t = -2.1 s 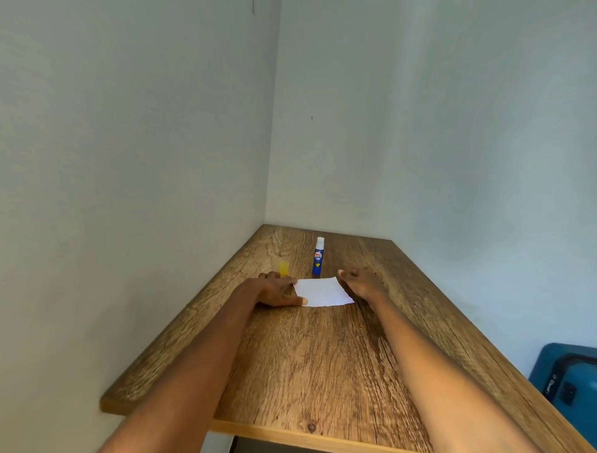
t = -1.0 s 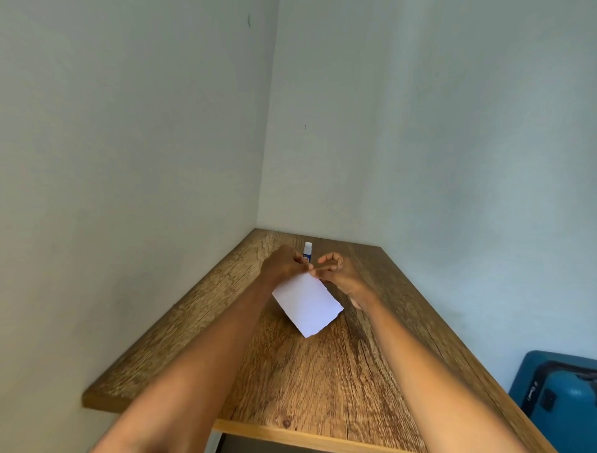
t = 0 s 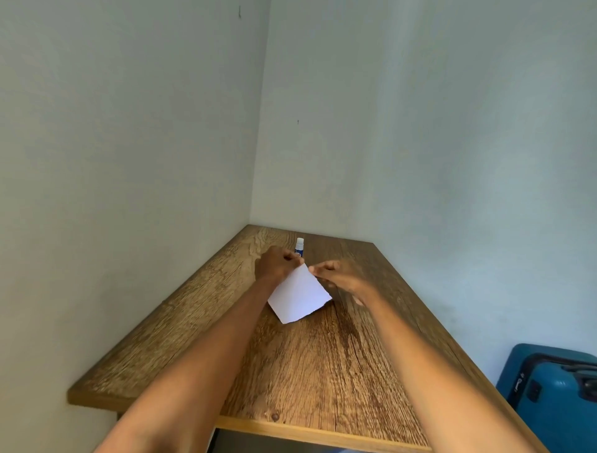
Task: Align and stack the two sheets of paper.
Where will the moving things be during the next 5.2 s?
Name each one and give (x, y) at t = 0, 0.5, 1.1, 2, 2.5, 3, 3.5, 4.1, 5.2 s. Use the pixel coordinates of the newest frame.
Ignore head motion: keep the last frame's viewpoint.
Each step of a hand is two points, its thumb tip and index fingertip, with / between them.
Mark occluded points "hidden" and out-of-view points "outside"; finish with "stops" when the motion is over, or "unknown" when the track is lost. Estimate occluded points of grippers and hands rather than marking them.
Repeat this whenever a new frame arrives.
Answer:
white glued paper sheets: (299, 294) (326, 282) (321, 286) (325, 255) (324, 251) (331, 257) (335, 269) (334, 283) (355, 284)
left hand: (301, 258)/(299, 260) (294, 268)/(291, 267) (306, 263)/(300, 265) (307, 265)/(302, 267) (307, 264)/(300, 264) (310, 269)/(304, 267) (314, 261)/(309, 265) (310, 260)/(311, 257) (322, 281)/(320, 278)
right hand: (309, 268)/(308, 268) (339, 258)/(337, 262) (314, 255)/(315, 252) (330, 242)/(354, 222) (338, 274)/(344, 263) (347, 259)/(342, 261) (348, 254)/(345, 256) (344, 256)/(337, 267) (364, 285)/(367, 291)

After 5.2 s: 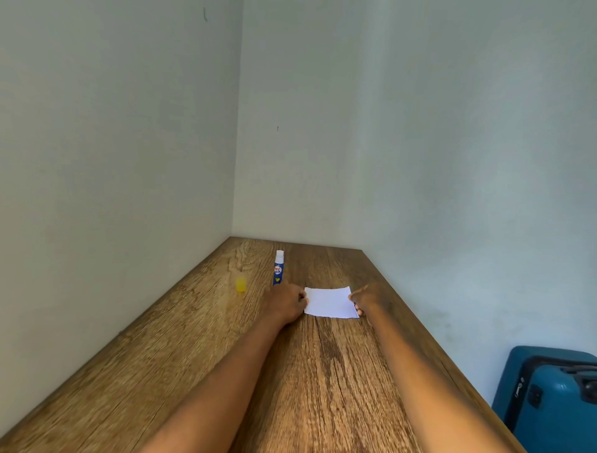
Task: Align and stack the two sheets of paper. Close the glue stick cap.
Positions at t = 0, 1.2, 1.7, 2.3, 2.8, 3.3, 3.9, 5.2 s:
white glued paper sheets: (330, 303) (310, 302) stops
blue glue stick: (278, 269) (262, 253) (240, 241) (248, 235) (256, 219) (266, 220) (258, 225) (260, 229)
left hand: (305, 294)/(304, 291) (267, 244)/(269, 243) (247, 228)/(254, 228) (256, 234)/(259, 228) (265, 219)/(269, 212) (273, 216)/(277, 211) (266, 223)/(274, 218) (265, 225)/(268, 216)
right hand: (351, 297)/(355, 302) (260, 249)/(260, 247) (234, 257)/(230, 252) (241, 252)/(241, 254) (253, 237)/(247, 241) (254, 232)/(252, 244) (254, 245)/(246, 249) (257, 246)/(265, 248)

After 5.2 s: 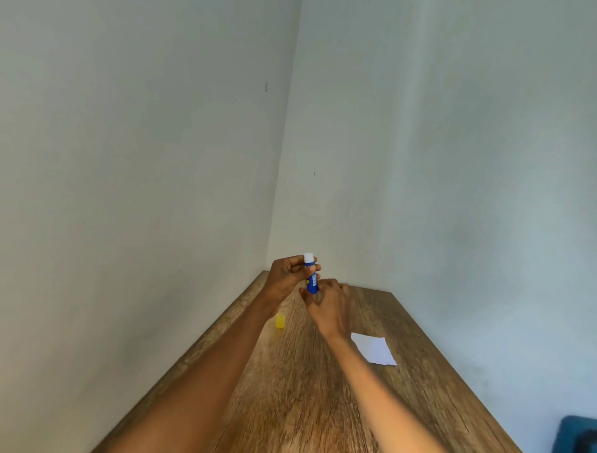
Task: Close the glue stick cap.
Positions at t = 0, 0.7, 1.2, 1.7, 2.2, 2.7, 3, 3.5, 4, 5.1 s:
blue glue stick: (311, 274) (301, 276) (308, 272) (312, 274) (318, 268) (316, 273) (320, 269) (317, 278) (321, 291) (319, 285)
left hand: (314, 269)/(315, 260) (305, 267)/(311, 261) (311, 263)/(317, 257) (315, 268)/(320, 260) (321, 261)/(328, 253) (320, 266)/(327, 259) (324, 264)/(329, 257) (321, 277)/(326, 267) (324, 299)/(329, 289) (323, 295)/(329, 282)
right hand: (304, 287)/(310, 289) (297, 291)/(289, 286) (301, 287)/(295, 281) (309, 290)/(302, 287) (315, 283)/(308, 285) (317, 284)/(310, 283) (314, 282)/(322, 279) (309, 292)/(319, 288) (316, 301)/(317, 291) (313, 295)/(319, 284)

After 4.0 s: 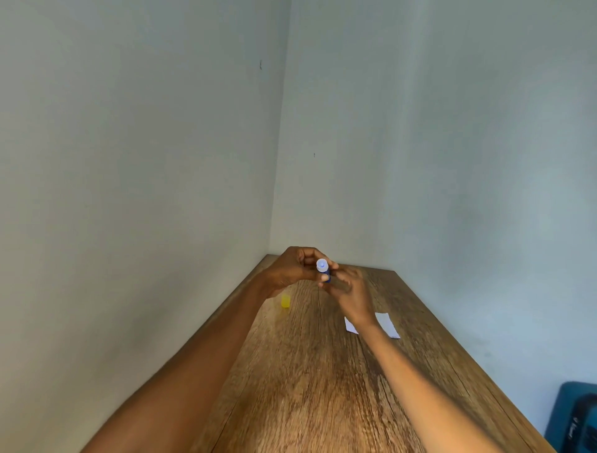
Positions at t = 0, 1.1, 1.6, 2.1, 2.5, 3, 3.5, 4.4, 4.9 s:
blue glue stick: (324, 270) (321, 264) (315, 263) (309, 261) (301, 262) (274, 276) (276, 282) (294, 285) (309, 286)
yellow glue stick cap: (285, 302) (285, 302) (285, 302) (285, 302) (285, 302) (276, 300) (294, 267) (297, 265) (309, 269)
left hand: (327, 278)/(331, 268) (326, 274)/(330, 261) (319, 271)/(325, 258) (314, 268)/(318, 253) (306, 266)/(309, 251) (279, 273)/(273, 261) (279, 279)/(274, 269) (301, 278)/(295, 271) (314, 284)/(308, 276)
right hand: (319, 280)/(319, 271) (315, 274)/(321, 264) (309, 276)/(311, 263) (302, 274)/(313, 265) (292, 276)/(305, 272) (276, 296)/(288, 281) (291, 268)/(294, 259) (295, 266)/(294, 257) (314, 299)/(312, 279)

